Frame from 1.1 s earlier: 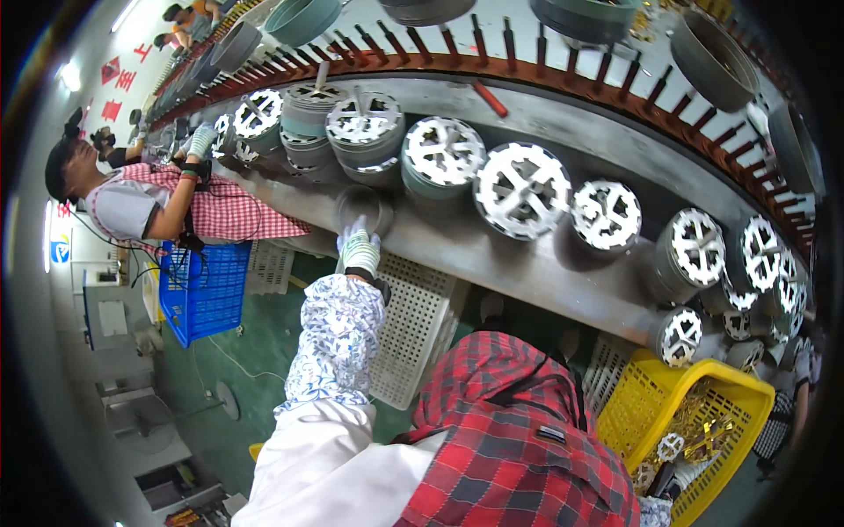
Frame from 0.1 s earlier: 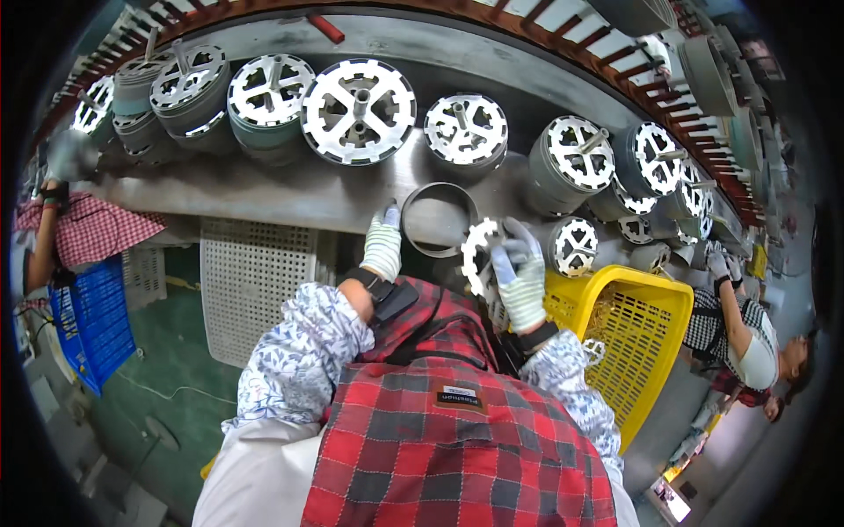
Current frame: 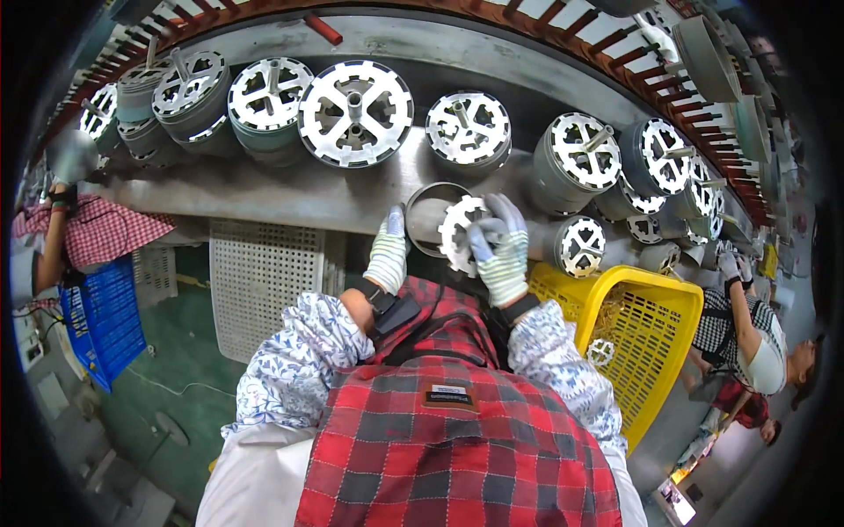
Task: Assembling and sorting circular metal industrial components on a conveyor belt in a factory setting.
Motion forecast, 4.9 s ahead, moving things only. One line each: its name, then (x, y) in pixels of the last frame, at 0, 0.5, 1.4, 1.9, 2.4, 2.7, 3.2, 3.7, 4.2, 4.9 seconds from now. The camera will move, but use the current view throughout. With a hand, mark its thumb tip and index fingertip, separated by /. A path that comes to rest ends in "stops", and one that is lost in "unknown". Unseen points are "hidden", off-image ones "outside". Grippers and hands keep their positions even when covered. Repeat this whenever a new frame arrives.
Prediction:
grey cylindrical ring: (439, 219) (430, 221) (434, 219) (431, 222) (625, 200) (644, 141) (616, 109) (628, 114) stops
notched silver metal disc: (464, 235) (431, 219) (435, 213) (432, 219) (638, 197) (648, 131) (619, 98) (630, 101) stops
left hand: (393, 209)/(401, 206) (408, 228)/(396, 208) (414, 223)/(412, 207) (406, 215)/(401, 203) (326, 260)/(328, 249) (331, 262)/(334, 254) (326, 268)/(328, 260) (267, 225)/(286, 210) unknown
right hand: (471, 232)/(479, 226) (431, 218)/(440, 214) (428, 221)/(436, 207) (432, 224)/(441, 215) (631, 187)/(632, 176) (641, 113)/(652, 118) (618, 107)/(629, 97) (651, 139)/(660, 130) (628, 197)/(636, 185) (588, 205)/(598, 192)

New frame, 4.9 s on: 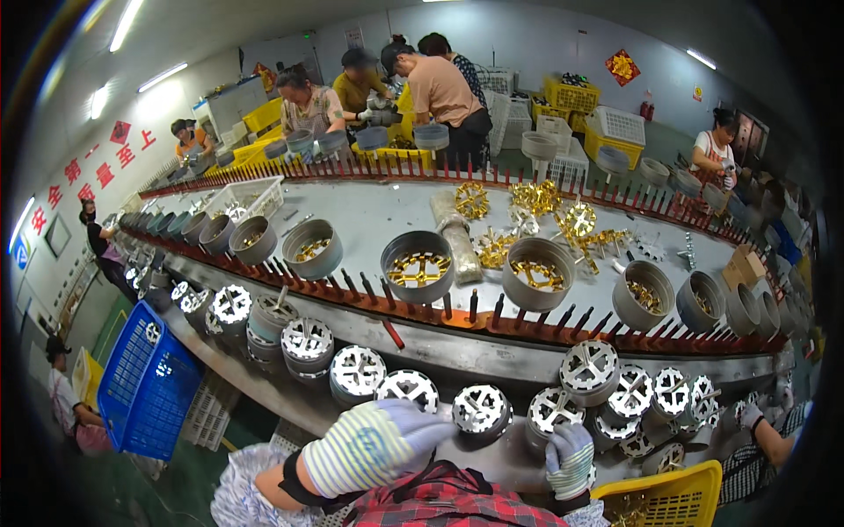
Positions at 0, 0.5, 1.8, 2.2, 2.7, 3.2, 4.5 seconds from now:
left hand: (423, 450)/(451, 426) (355, 411)/(355, 394) (386, 425)/(383, 423) (393, 425)/(387, 422) (393, 425)/(394, 420) stops
right hand: (551, 447)/(554, 438) (481, 455)/(488, 448) (459, 441)/(464, 442) (463, 455)/(468, 456) stops

